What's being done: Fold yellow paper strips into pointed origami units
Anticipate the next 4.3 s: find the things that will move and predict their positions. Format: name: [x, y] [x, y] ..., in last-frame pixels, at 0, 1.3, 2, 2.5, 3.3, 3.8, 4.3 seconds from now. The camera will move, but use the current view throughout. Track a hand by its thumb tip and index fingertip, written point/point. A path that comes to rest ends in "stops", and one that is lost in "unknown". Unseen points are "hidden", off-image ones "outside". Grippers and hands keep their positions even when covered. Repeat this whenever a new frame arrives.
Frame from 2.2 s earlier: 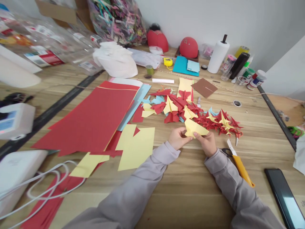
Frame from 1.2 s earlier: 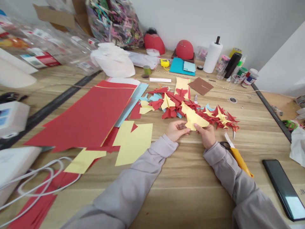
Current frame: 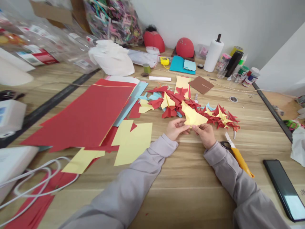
left hand: [192, 127]/[188, 122] [194, 130]/[190, 126] [193, 127]/[189, 124] [192, 128]/[189, 124] [192, 129]/[190, 126] [196, 132]/[192, 127] [195, 131]/[191, 125]

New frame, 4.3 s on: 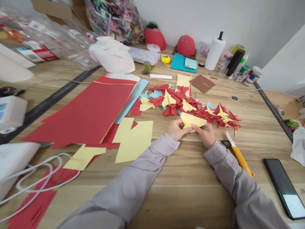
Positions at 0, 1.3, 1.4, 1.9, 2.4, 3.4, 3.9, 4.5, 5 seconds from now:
folded yellow origami paper: [192, 121] [192, 123] [192, 124] [195, 120] [197, 127] stops
left hand: [196, 129]/[192, 124] [195, 135]/[192, 129] [195, 135]/[192, 129] [193, 127]/[190, 120] [192, 124]/[189, 120] [192, 125]/[189, 122] [193, 126]/[190, 120] [191, 122]/[189, 121] [193, 125]/[189, 123]
right hand: [191, 127]/[193, 126] [191, 128]/[193, 131] [191, 128]/[194, 132] [193, 126]/[194, 128] [189, 130]/[189, 125] [190, 130]/[191, 125] [191, 128]/[191, 123] [190, 129]/[192, 124] [190, 129]/[190, 126]

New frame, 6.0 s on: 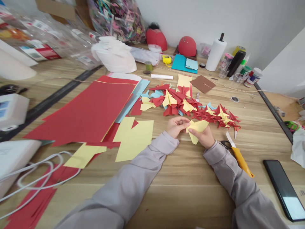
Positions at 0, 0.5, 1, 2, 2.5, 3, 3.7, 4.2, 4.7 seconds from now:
folded yellow origami paper: [196, 128] [196, 131] [194, 133] [195, 131] [195, 132] [197, 129] [197, 128] [198, 124] [198, 122]
right hand: [189, 130]/[190, 128] [192, 126]/[191, 128] [190, 129]/[191, 131] [191, 127]/[191, 129] [192, 126]/[192, 128] [196, 123]/[194, 125] [195, 123]/[194, 124] [192, 128]/[191, 124] [195, 124]/[194, 121]

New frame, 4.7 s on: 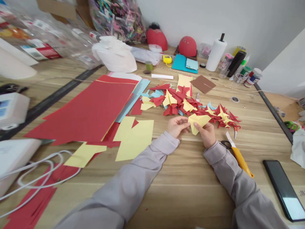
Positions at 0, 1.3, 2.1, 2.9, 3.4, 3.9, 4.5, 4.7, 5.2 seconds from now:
folded yellow origami paper: [198, 122] [189, 127] [192, 125] [191, 128] stops

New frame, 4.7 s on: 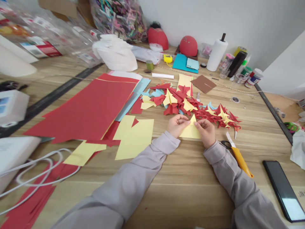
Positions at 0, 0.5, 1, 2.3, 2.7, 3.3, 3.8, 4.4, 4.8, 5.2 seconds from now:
left hand: [193, 122]/[188, 120] [191, 119]/[188, 120] [192, 122]/[188, 121] [195, 127]/[189, 122] stops

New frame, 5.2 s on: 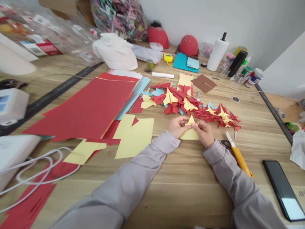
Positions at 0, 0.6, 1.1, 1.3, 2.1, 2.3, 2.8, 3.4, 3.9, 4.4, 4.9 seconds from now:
folded yellow origami paper: [191, 130] [191, 130] [191, 130] [191, 131] [193, 130] [192, 130] [192, 129] [190, 131] [192, 124] [197, 124] [195, 128]
left hand: [195, 126]/[191, 120] [195, 127]/[191, 120] [194, 126]/[190, 121] [194, 125]/[190, 121] [194, 125]/[191, 120] [194, 125]/[190, 121] [193, 124]/[189, 121] [193, 124]/[191, 123] [189, 118]/[185, 117] [193, 124]/[188, 120] [192, 125]/[189, 122]
right hand: [192, 125]/[196, 130] [194, 123]/[196, 129] [192, 125]/[196, 130] [193, 124]/[197, 130] [192, 126]/[195, 128] [191, 126]/[194, 129] [195, 123]/[197, 129] [191, 125]/[193, 126] [194, 124]/[195, 119] [195, 124]/[195, 121] [192, 126]/[192, 123]

